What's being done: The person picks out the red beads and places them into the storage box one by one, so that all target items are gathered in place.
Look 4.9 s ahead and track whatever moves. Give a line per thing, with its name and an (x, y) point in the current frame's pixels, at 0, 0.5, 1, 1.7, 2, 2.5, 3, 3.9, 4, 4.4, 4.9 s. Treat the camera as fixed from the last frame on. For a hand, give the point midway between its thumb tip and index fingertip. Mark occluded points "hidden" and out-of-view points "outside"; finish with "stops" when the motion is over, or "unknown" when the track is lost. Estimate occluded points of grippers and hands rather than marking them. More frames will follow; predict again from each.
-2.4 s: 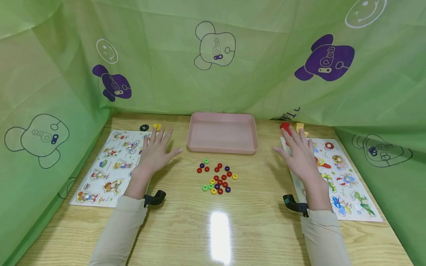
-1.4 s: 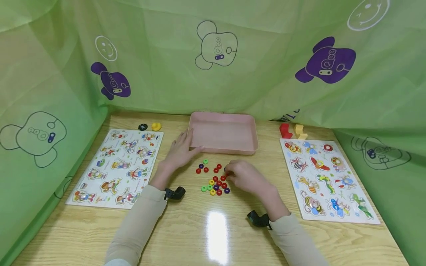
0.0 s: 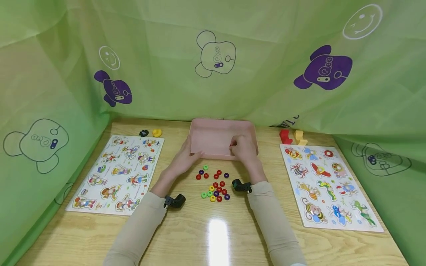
red bead: (222, 183) (222, 183) (222, 183) (221, 169) (221, 162) (236, 145) stops
red bead: (219, 172) (219, 172) (219, 172) (219, 172) (219, 172) (219, 172) (219, 172) (219, 173) (219, 173) (219, 163) (228, 148)
right hand: (235, 148) (229, 151) (224, 185) (221, 182) (222, 166) (240, 149) (240, 147) (221, 175) (221, 175) (220, 166) (232, 151)

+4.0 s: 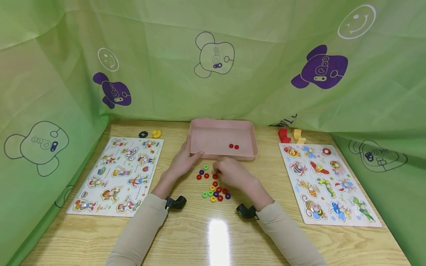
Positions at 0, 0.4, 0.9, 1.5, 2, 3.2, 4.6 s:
red bead: (219, 172) (219, 162) (228, 147) (231, 151) stops
red bead: (215, 177) (215, 177) (215, 177) (215, 177) (215, 177) (221, 145) (221, 150)
right hand: (221, 175) (221, 165) (232, 151) (226, 148) (215, 173) (222, 149) (214, 185)

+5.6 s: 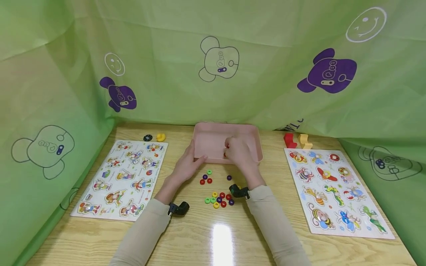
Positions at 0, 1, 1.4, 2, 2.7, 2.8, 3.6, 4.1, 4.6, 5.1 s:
red bead: (210, 181) (210, 181) (210, 181) (207, 179) (211, 175) (213, 170) (240, 148) (242, 151) (244, 155) (244, 155)
right hand: (229, 149) (222, 159) (209, 180) (208, 182) (213, 178) (214, 174) (241, 149) (237, 146) (209, 176) (203, 186)

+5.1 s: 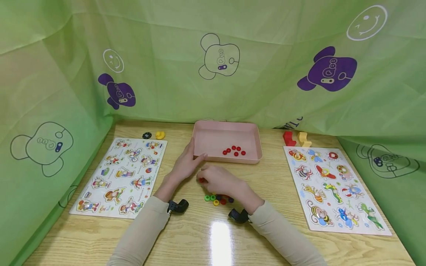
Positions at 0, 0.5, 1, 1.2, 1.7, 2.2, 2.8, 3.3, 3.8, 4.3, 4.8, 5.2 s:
red bead: (202, 180) (203, 181) (211, 169) (219, 160) (240, 150) (249, 148) (249, 151) stops
red bead: (228, 194) (228, 194) (228, 194) (228, 194) (228, 194) (228, 194) (228, 194) (228, 194) (227, 186) (226, 177) (224, 151) (220, 148)
right hand: (203, 184) (204, 185) (213, 173) (220, 164) (240, 153) (251, 151) (240, 157) (229, 188) (229, 196) (231, 184) (225, 157) (222, 152)

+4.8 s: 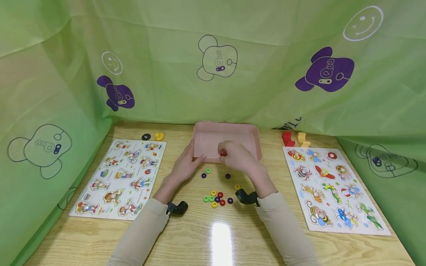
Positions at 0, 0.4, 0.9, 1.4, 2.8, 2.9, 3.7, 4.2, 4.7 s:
red bead: (220, 194) (220, 194) (220, 194) (220, 194) (218, 194) (218, 194) (218, 166) (217, 145) (215, 150)
right hand: (224, 158) (221, 152) (219, 154) (219, 170) (221, 199) (221, 198) (220, 170) (220, 147) (222, 149)

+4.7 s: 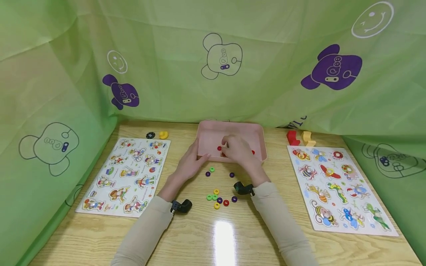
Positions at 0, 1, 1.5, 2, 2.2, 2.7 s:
red bead: (226, 202) (226, 201) (225, 197) (226, 171) (227, 157) (224, 144)
right hand: (226, 147) (229, 207) (229, 201) (230, 175) (228, 161) (226, 147)

